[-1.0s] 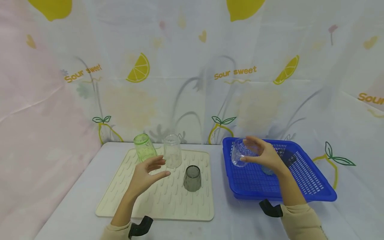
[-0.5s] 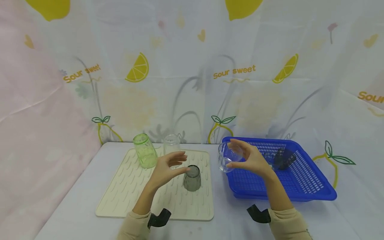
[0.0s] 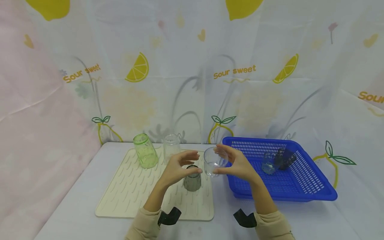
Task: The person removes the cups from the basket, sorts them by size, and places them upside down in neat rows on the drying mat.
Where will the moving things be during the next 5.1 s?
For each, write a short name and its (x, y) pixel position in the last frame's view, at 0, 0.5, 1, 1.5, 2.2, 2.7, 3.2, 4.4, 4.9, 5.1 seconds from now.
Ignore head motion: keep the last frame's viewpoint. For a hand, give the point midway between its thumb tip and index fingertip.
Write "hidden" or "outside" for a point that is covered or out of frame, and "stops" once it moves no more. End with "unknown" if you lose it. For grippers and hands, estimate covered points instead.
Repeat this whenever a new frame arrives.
small clear glass cup: (214, 161) (205, 164) (203, 165) (202, 165) (204, 166) (205, 169) (205, 170) (200, 166) (195, 167) (193, 168)
left hand: (196, 161) (199, 161) (200, 163) (199, 161) (193, 164) (196, 174) (202, 179) (153, 194) (121, 204) (109, 207)
right hand: (212, 158) (203, 161) (200, 162) (198, 170) (203, 172) (211, 163) (204, 163) (197, 159) (191, 160) (187, 160)

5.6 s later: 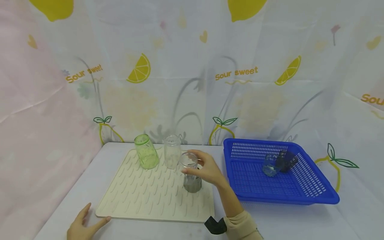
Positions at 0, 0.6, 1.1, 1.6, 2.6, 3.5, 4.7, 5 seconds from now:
small clear glass cup: (188, 168) (180, 169) (176, 170) (170, 172) (166, 176) stops
right hand: (181, 161) (174, 163) (168, 164) (165, 166) (161, 169) (163, 169) (217, 161) (233, 159)

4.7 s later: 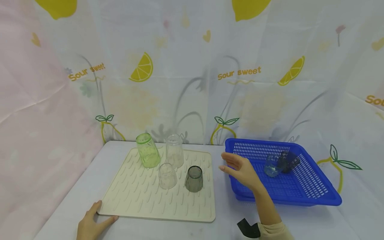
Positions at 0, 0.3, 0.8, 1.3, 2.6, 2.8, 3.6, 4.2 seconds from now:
right hand: (219, 161) (235, 159) (254, 155) (263, 149) (271, 144) (271, 144) (268, 149) (266, 151)

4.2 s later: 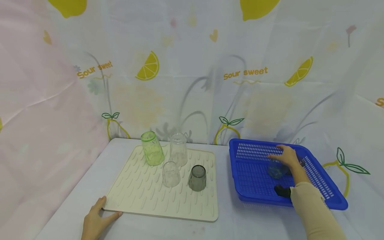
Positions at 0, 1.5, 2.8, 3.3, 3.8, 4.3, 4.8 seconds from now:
pale green-tinted glass cup: (276, 167) (269, 166) (267, 161) (265, 152) (264, 150) (262, 151) (253, 156)
left hand: (107, 207) (108, 206) (107, 207) (107, 207) (109, 200) (124, 186) (149, 175)
right hand: (270, 152) (264, 161) (265, 156) (265, 147) (265, 145) (262, 146) (253, 151)

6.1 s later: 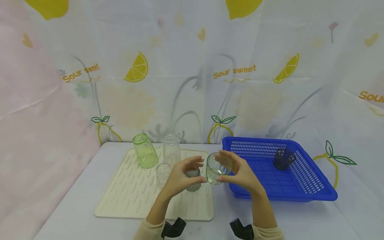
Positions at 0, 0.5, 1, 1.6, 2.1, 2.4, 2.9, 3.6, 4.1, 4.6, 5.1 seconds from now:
pale green-tinted glass cup: (217, 168) (210, 171) (207, 175) (209, 171) (208, 167) (211, 171) (212, 175) (211, 178) (210, 174) (207, 172) (203, 170)
left hand: (200, 169) (206, 169) (208, 170) (209, 166) (203, 165) (200, 169) (203, 180) (203, 186) (183, 198) (147, 204) (108, 210)
right hand: (215, 165) (208, 167) (208, 167) (200, 179) (208, 174) (217, 169) (215, 167) (208, 173) (208, 169) (205, 167) (201, 165)

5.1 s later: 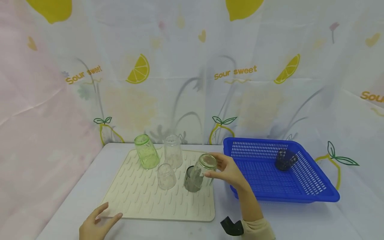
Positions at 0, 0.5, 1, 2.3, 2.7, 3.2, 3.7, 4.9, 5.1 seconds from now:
pale green-tinted glass cup: (204, 171) (199, 171) (191, 169) (161, 161) (151, 164) (143, 170) (138, 176) stops
left hand: (110, 209) (97, 216) (100, 214) stops
right hand: (202, 165) (197, 164) (188, 163) (155, 155) (145, 157) (137, 164) (132, 171) stops

